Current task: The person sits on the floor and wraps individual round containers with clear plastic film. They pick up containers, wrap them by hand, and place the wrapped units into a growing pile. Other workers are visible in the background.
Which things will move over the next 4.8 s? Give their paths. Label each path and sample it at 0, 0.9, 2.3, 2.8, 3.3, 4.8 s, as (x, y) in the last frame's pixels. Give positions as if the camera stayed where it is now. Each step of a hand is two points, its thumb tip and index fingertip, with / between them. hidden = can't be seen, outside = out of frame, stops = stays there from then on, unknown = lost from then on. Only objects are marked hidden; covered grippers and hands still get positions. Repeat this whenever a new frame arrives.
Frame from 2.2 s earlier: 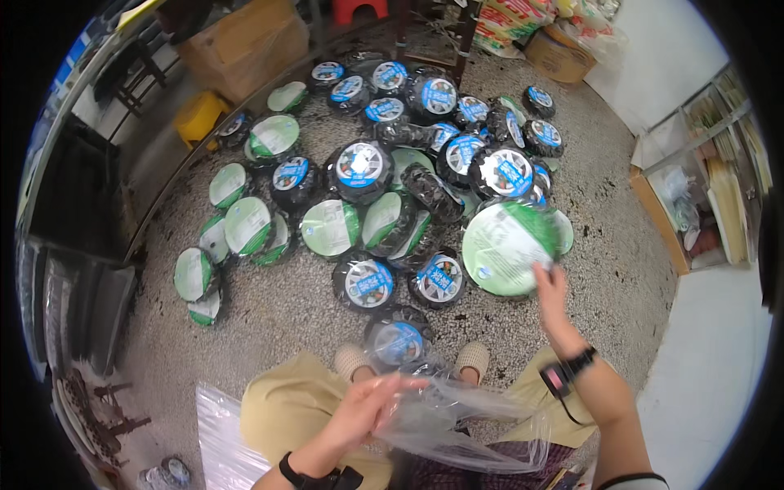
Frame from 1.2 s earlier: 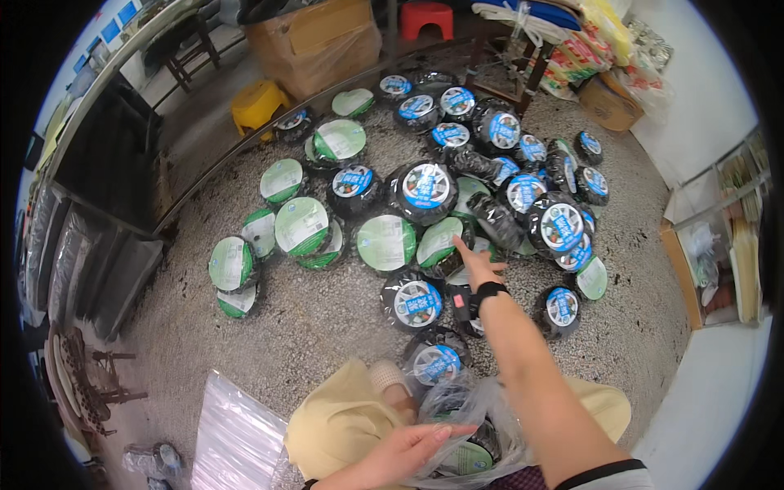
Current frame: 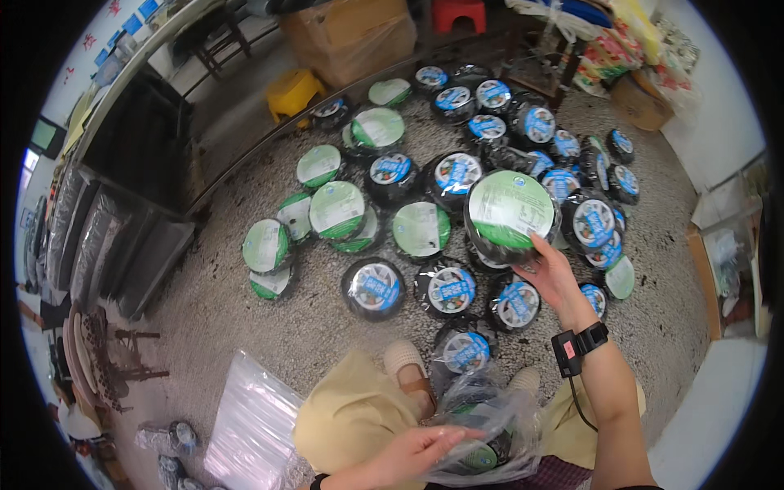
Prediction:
clear plastic bag: (484, 435) (483, 457) (506, 412) (483, 402) (492, 472) (515, 489)
round seaweed pack: (511, 212) (506, 344) (500, 434) (488, 416) hidden hidden
round seaweed pack: (496, 249) (489, 442) hidden hidden hidden hidden
round seaweed pack: (514, 303) hidden (516, 307) (407, 224) (530, 436) outside
round seaweed pack: (421, 229) (421, 229) (421, 229) (453, 314) (501, 463) hidden
round seaweed pack: (447, 289) (447, 289) (447, 289) (447, 289) (447, 289) (532, 258)
round seaweed pack: (466, 349) (466, 349) (466, 349) (466, 349) hidden (610, 251)
left hand: (456, 437)/(475, 425) (380, 391)/(401, 399) (496, 452)/(504, 438) (497, 456)/(504, 444) (401, 418)/(428, 404) (448, 461)/(474, 445)
right hand: (536, 238)/(525, 235) (506, 448)/(510, 397) (533, 308)/(526, 315) (422, 224)/(429, 231) (545, 468)/(570, 409) (625, 272)/(585, 262)

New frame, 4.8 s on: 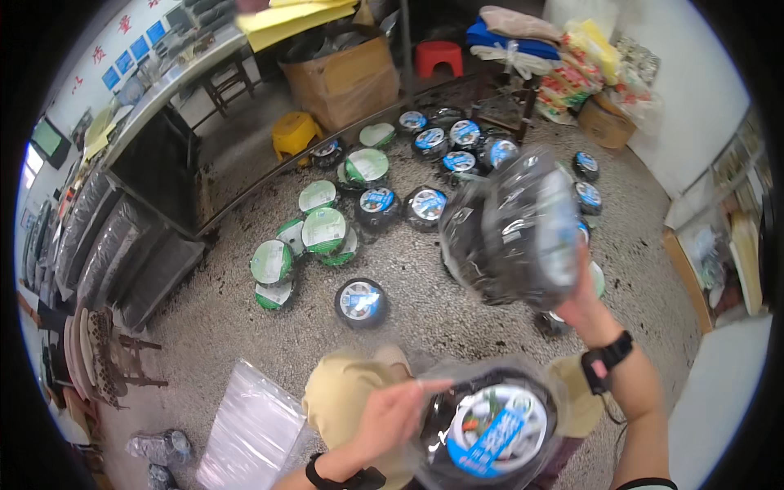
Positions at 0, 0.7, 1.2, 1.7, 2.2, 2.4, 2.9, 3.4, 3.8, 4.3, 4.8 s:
clear plastic bag: (484, 429) (475, 414) (462, 373) (484, 401) (421, 386) (417, 385) (482, 377) (450, 343) (421, 339) (420, 344) (418, 349)
round seaweed pack: (539, 228) outside (541, 485) outside outside outside outside (335, 473) outside outside (237, 489)
left hand: (419, 395)/(442, 388) outside (488, 450)/(541, 436) (469, 486)/(504, 478) outside outside/(353, 489) (494, 451)/(507, 397) (403, 408)/(406, 405) (308, 384)/(282, 370) (332, 417)/(338, 399) (299, 411)/(270, 395)
right hand: (562, 248)/(530, 247) (524, 437)/(513, 419) (557, 482)/(569, 472) outside (571, 413)/(542, 460) (519, 364)/(497, 424) (494, 403)/(470, 373) (431, 446)/(442, 414) (332, 346)/(312, 305) (325, 421)/(336, 399) (333, 411)/(293, 379)

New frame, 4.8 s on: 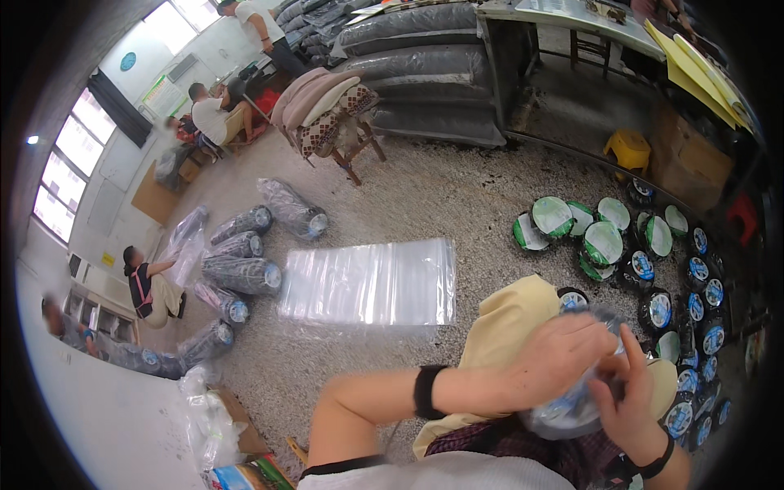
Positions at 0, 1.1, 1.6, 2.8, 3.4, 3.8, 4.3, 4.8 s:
clear plastic bag: (573, 386) (291, 260) stops
clear plastic bag: hidden (381, 281) (377, 289) (625, 350) (596, 322) (631, 337) (623, 326) (629, 363)
round seaweed pack: (666, 352) (666, 352) (666, 352) (666, 352) (665, 350) (683, 332) (632, 326) (592, 358)
left hand: (594, 365)/(605, 343) (347, 345)/(348, 346) (424, 310)/(422, 315) (620, 301)/(620, 306) (608, 279)/(604, 284) (640, 290)/(640, 300) (654, 279)/(658, 281) (687, 415)/(689, 425)
right hand: (593, 381)/(613, 346) (518, 440)/(516, 442) (548, 446)/(545, 456) (675, 394)/(672, 396) (663, 360)/(654, 366) (681, 345)/(679, 349) (629, 336)/(625, 313) (609, 352)/(607, 332)

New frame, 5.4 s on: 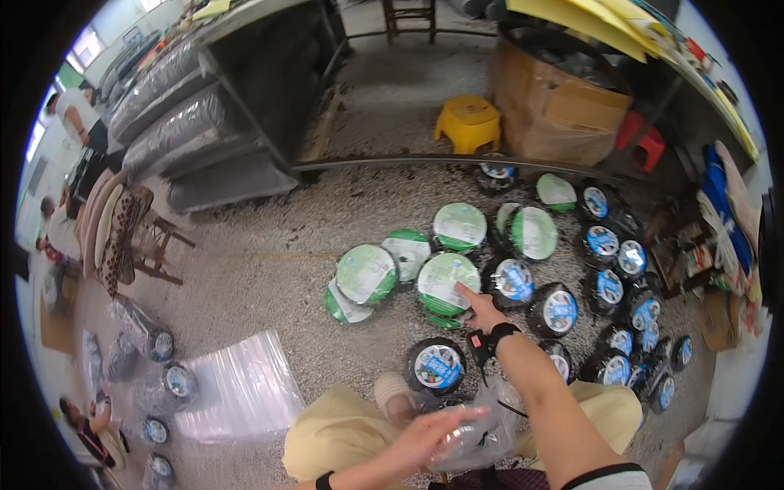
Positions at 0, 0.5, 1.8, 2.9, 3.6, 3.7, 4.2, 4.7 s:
clear plastic bag: (472, 435) (458, 432) (408, 413) (443, 471) (426, 395) (426, 401) (458, 470) (489, 484)
round seaweed pack: (459, 431) (436, 416) hidden hidden hidden hidden hidden hidden
round seaweed pack: (448, 283) (457, 283) (393, 426) hidden hidden hidden hidden hidden
round seaweed pack: (366, 273) (366, 273) (339, 287) outside (413, 392) (410, 401) hidden hidden
round seaweed pack: (407, 255) (407, 255) (407, 255) (407, 255) (459, 219) (461, 219) (476, 382) outside
round seaweed pack: (459, 228) (459, 228) (459, 228) (459, 228) (449, 236) (449, 237) (473, 457) hidden
left hand: (452, 411)/(475, 411) (427, 422)/(453, 418) (412, 474)/(428, 468) (389, 454)/(418, 445) (400, 449)/(431, 449) (400, 450)/(432, 450) (361, 420)/(390, 403) outside/(470, 482)
right hand: (454, 287)/(463, 295) (466, 300)/(466, 299) (355, 294)/(370, 293) (437, 466)/(426, 441) (455, 233)/(469, 240) (458, 231)/(464, 242) (536, 439)/(540, 392) (522, 438)/(515, 426)

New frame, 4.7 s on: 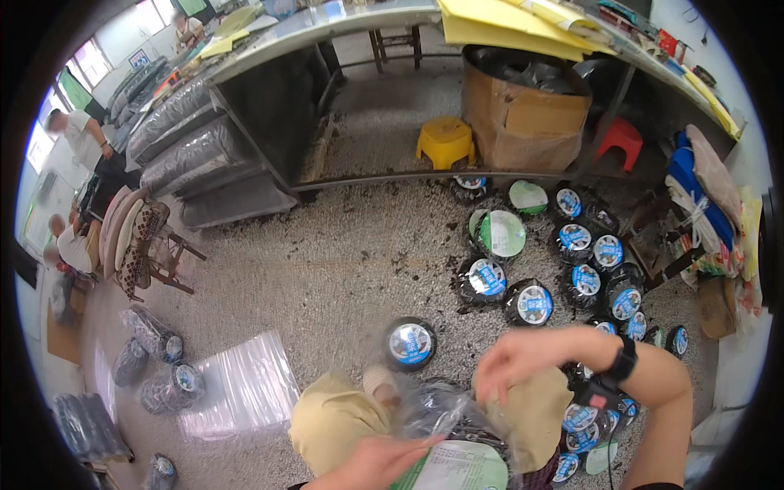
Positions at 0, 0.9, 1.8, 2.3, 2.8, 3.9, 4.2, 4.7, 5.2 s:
clear plastic bag: (451, 441) (449, 356) outside outside outside outside outside outside (450, 488)
round seaweed pack: (410, 343) (514, 221) outside outside outside outside outside outside (455, 483)
round seaweed pack: (456, 470) (444, 399) hidden hidden hidden hidden hidden hidden hidden
left hand: (421, 452)/(434, 438) (400, 377)/(408, 384) outside/(523, 489) outside outside outside outside/(505, 486) outside outside
right hand: (480, 396)/(481, 391) (524, 229)/(521, 238) outside/(507, 454) outside outside outside outside outside (502, 471)/(527, 468)

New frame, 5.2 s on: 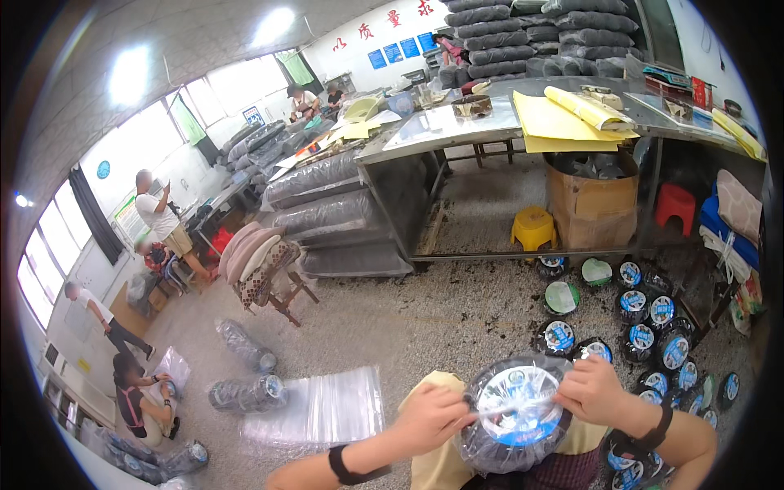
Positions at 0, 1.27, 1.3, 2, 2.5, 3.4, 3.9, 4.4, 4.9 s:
clear plastic bag: (514, 414) (496, 406) (489, 401) (236, 403) (236, 403) hidden hidden hidden hidden
clear plastic bag: hidden (317, 408) (317, 408) (317, 408) (330, 398) (548, 360) (607, 432) (573, 406) (563, 383)
round seaweed pack: (518, 407) (499, 398) (489, 390) hidden hidden hidden hidden hidden hidden
round seaweed pack: hidden hidden hidden hidden hidden hidden hidden (623, 477) (607, 462)
round seaweed pack: hidden hidden hidden hidden hidden hidden hidden (616, 451) (611, 432)
left hand: (483, 425)/(476, 420) (489, 391)/(489, 370) (458, 381)/(456, 364) (327, 437)/(328, 437) (368, 428)/(367, 431) (505, 414)/(505, 418) (550, 398)/(555, 398) (532, 369)/(542, 374) (519, 359)/(533, 369)
right hand: (549, 404)/(566, 401) (538, 358)/(540, 333) (543, 355)/(544, 332) (548, 382)/(546, 375) (566, 398)/(566, 392) (558, 411)/(557, 405) (603, 468)/(593, 470) (647, 478)/(640, 485) (608, 475)/(597, 463)

